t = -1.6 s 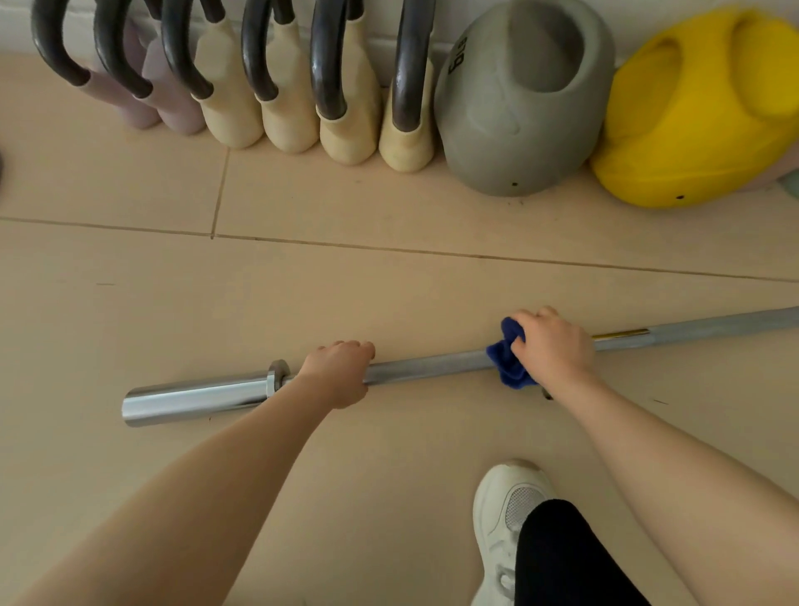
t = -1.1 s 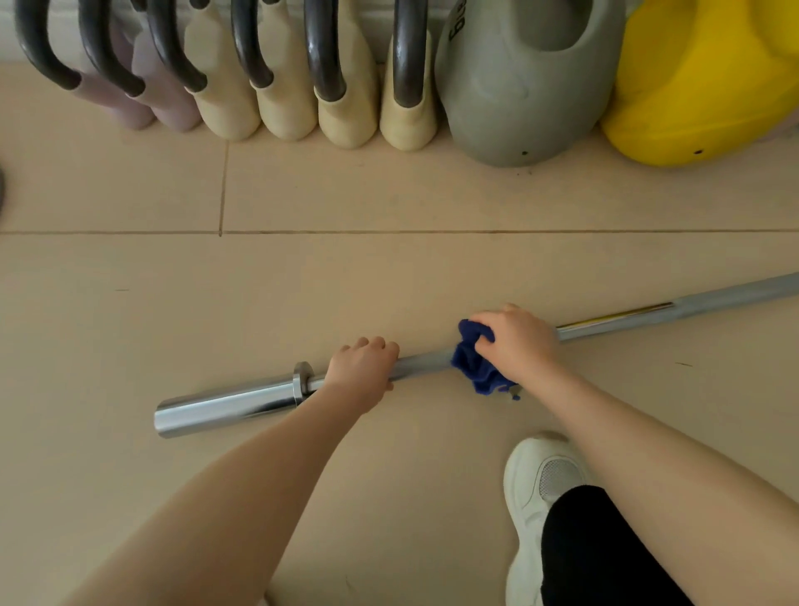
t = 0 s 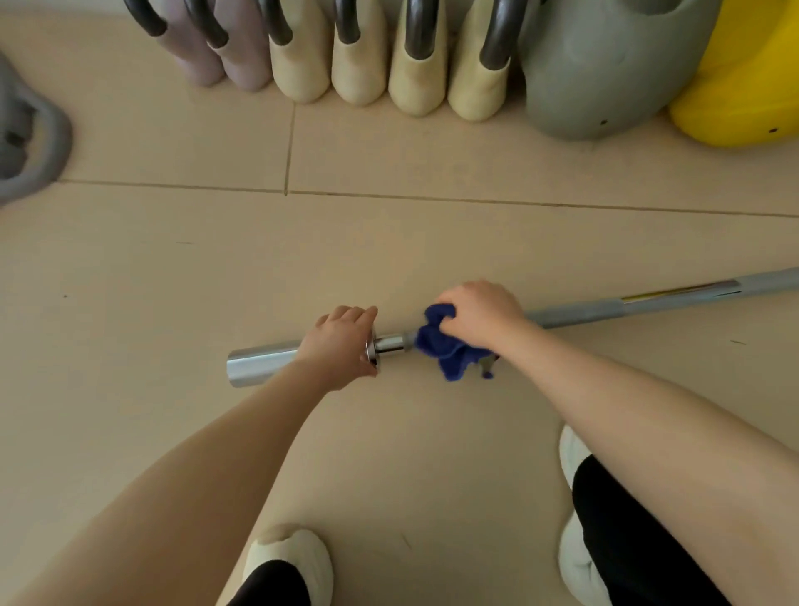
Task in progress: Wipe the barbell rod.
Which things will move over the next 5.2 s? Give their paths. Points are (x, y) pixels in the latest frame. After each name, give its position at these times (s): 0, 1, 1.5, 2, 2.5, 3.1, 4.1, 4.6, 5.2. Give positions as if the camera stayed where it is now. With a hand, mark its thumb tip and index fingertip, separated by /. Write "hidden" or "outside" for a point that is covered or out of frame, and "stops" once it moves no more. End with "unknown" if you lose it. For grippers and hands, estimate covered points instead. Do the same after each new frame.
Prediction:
dark blue towel: (447, 342) (438, 347) (428, 311) (492, 308) (572, 296) (518, 272) (411, 307) (433, 308) (407, 333)
steel barbell rod: (680, 297) (682, 308) (681, 284) (688, 281) (692, 282) (684, 262) (656, 264) (650, 269) (668, 297)
left hand: (379, 363)/(376, 303) (383, 381)/(374, 312) (361, 335)/(387, 305) (410, 332)/(440, 289) (431, 340)/(442, 322) (426, 303)/(424, 277) (384, 333)/(370, 287) (393, 338)/(371, 297) (377, 356)/(376, 299)
right hand: (447, 320)/(438, 311) (441, 333)/(431, 320) (454, 341)/(442, 325) (494, 299)/(490, 282) (577, 291)/(572, 274) (530, 281)/(524, 258) (427, 307)/(418, 290) (439, 312)/(439, 298) (409, 341)/(407, 328)

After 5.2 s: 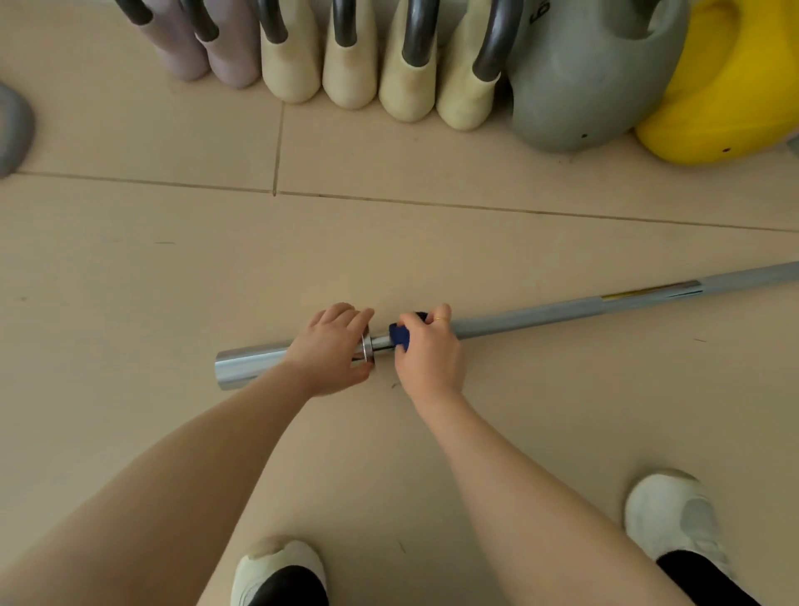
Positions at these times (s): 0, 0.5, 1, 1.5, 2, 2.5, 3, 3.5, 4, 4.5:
dark blue towel: (403, 335) (390, 372) (436, 361) (504, 360) (561, 375) (587, 353) (530, 354) (454, 368) (451, 359) (539, 347)
steel barbell rod: (652, 296) (666, 318) (674, 334) (677, 336) (673, 344) (672, 341) (670, 328) (669, 332) (670, 330) (674, 320)
left hand: (374, 358)/(371, 301) (389, 377)/(386, 318) (393, 377)/(397, 366) (461, 370)/(458, 331) (476, 380)/(471, 357) (475, 375)/(471, 357) (456, 372)/(452, 343) (389, 410)/(373, 355) (389, 401)/(384, 348) (381, 388)/(393, 335)
right hand: (405, 342)/(403, 330) (391, 363)/(387, 354) (438, 371)/(439, 369) (510, 359)/(508, 353) (565, 370)/(556, 356) (598, 350)/(587, 332) (535, 359)/(529, 327) (461, 365)/(456, 348) (465, 377)/(451, 371) (547, 346)/(536, 331)

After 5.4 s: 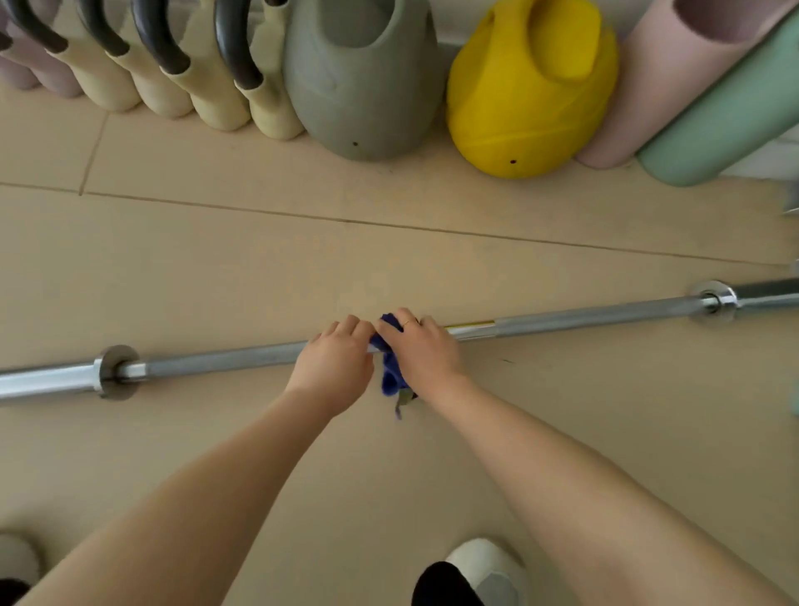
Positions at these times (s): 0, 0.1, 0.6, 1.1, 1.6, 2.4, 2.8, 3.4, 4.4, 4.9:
dark blue towel: (391, 355) (443, 336) (506, 301) (515, 326) (541, 320) (577, 328) (629, 316) (626, 317) (565, 279) (544, 282)
steel barbell rod: (439, 335) (437, 336) (461, 331) (436, 342) (436, 341) (448, 340) (455, 341) (451, 334) (435, 297) (430, 302)
left hand: (368, 346)/(372, 327) (376, 344)/(380, 322) (466, 322)/(461, 304) (477, 332)/(475, 320) (472, 328)/(475, 316) (521, 327)/(517, 305) (539, 341)/(536, 321) (509, 364)/(527, 340) (468, 310)/(476, 289) (476, 300)/(470, 279)
right hand: (396, 348)/(385, 320) (450, 332)/(441, 311) (514, 315)/(524, 292) (526, 338)/(519, 307) (543, 330)/(539, 308) (590, 334)/(574, 308) (630, 341)/(622, 305) (648, 340)/(632, 313) (586, 288)/(569, 266) (568, 278)/(553, 263)

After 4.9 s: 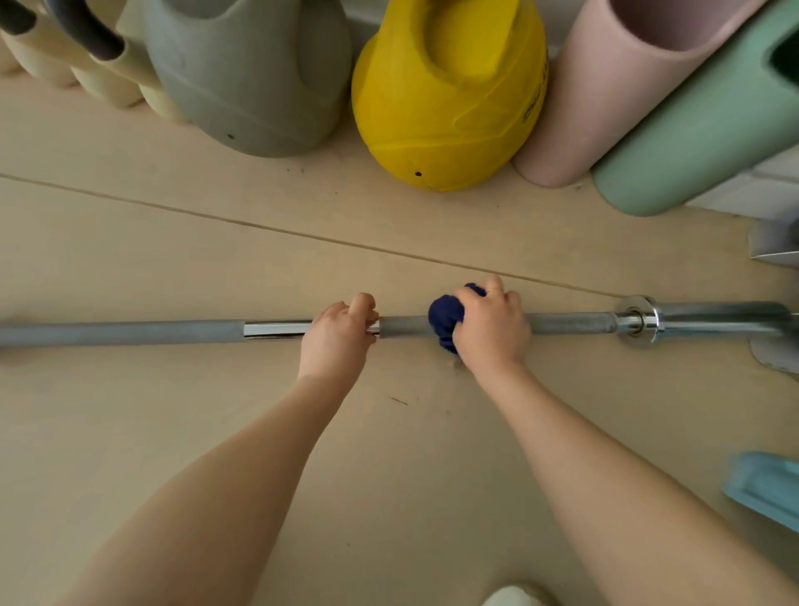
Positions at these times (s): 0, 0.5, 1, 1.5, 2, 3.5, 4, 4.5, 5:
dark blue towel: (449, 316) (504, 316) (575, 327) (583, 316) (523, 290) (375, 278) (442, 279) (480, 294) (512, 258)
steel barbell rod: (311, 329) (312, 330) (314, 330) (321, 314) (318, 296) (312, 269) (313, 273) (313, 288) (313, 283)
left hand: (369, 330)/(366, 305) (353, 339)/(364, 323) (356, 347)/(375, 326) (382, 347)/(392, 315) (372, 337)/(391, 297) (345, 282)/(365, 246) (366, 311)/(387, 272) (360, 312)/(383, 281) (365, 306)/(384, 280)
right hand: (475, 315)/(464, 294) (527, 317)/(520, 307) (591, 340)/(578, 313) (589, 332)/(586, 294) (538, 308)/(528, 277) (379, 300)/(368, 278) (464, 309)/(452, 277) (501, 316)/(482, 285) (527, 261)/(528, 255)

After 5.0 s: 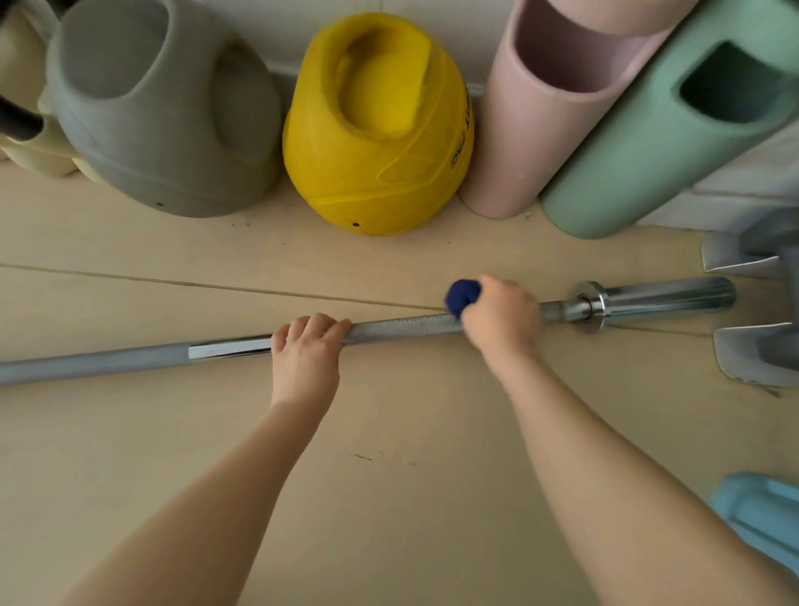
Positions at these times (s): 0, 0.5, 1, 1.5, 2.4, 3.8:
dark blue towel: (464, 297) (383, 353) (380, 388) (401, 395) (458, 384) (465, 323)
steel barbell rod: (260, 344) (258, 385) (258, 416) (262, 431) (266, 417) (258, 348)
left hand: (320, 359)/(338, 331) (335, 399)/(330, 358) (337, 442)/(324, 409) (337, 449)/(324, 422) (332, 428)/(339, 393) (315, 362)/(324, 340)
right hand: (479, 300)/(481, 292) (400, 343)/(395, 340) (397, 377)/(386, 376) (417, 387)/(407, 381) (469, 413)/(464, 383) (465, 339)/(470, 311)

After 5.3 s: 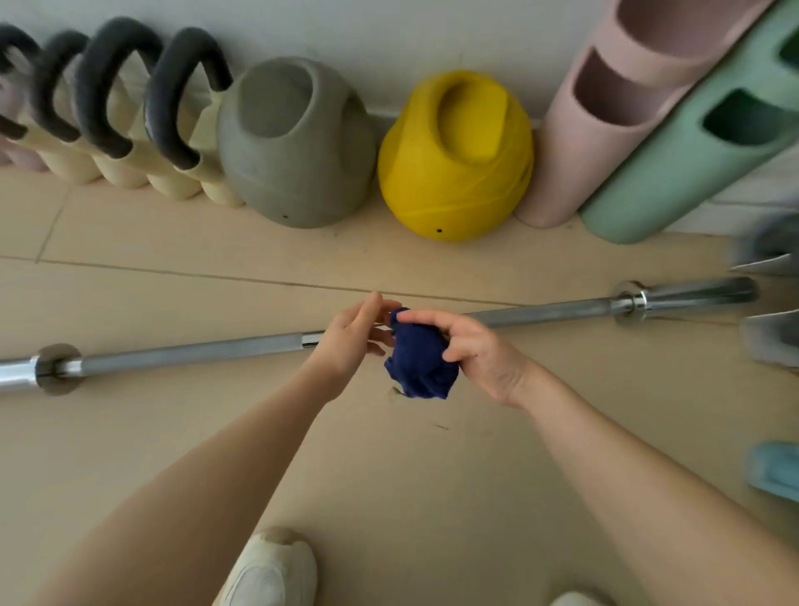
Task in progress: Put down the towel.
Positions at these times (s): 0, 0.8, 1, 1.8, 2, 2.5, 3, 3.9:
dark blue towel: (421, 357) (660, 432) (667, 428) (693, 414) (650, 427) (712, 377) outside hidden
left hand: (375, 291)/(407, 309) (677, 373)/(698, 387) (695, 430)/(676, 411) (650, 344)/(677, 359) (660, 348)/(667, 352) (688, 353)/(699, 345) outside unknown
right hand: (442, 356)/(397, 322) (727, 377)/(702, 377) (721, 427)/(751, 447) (722, 376)/(700, 372) (670, 388)/(668, 354) (778, 371)/(763, 353) outside unknown

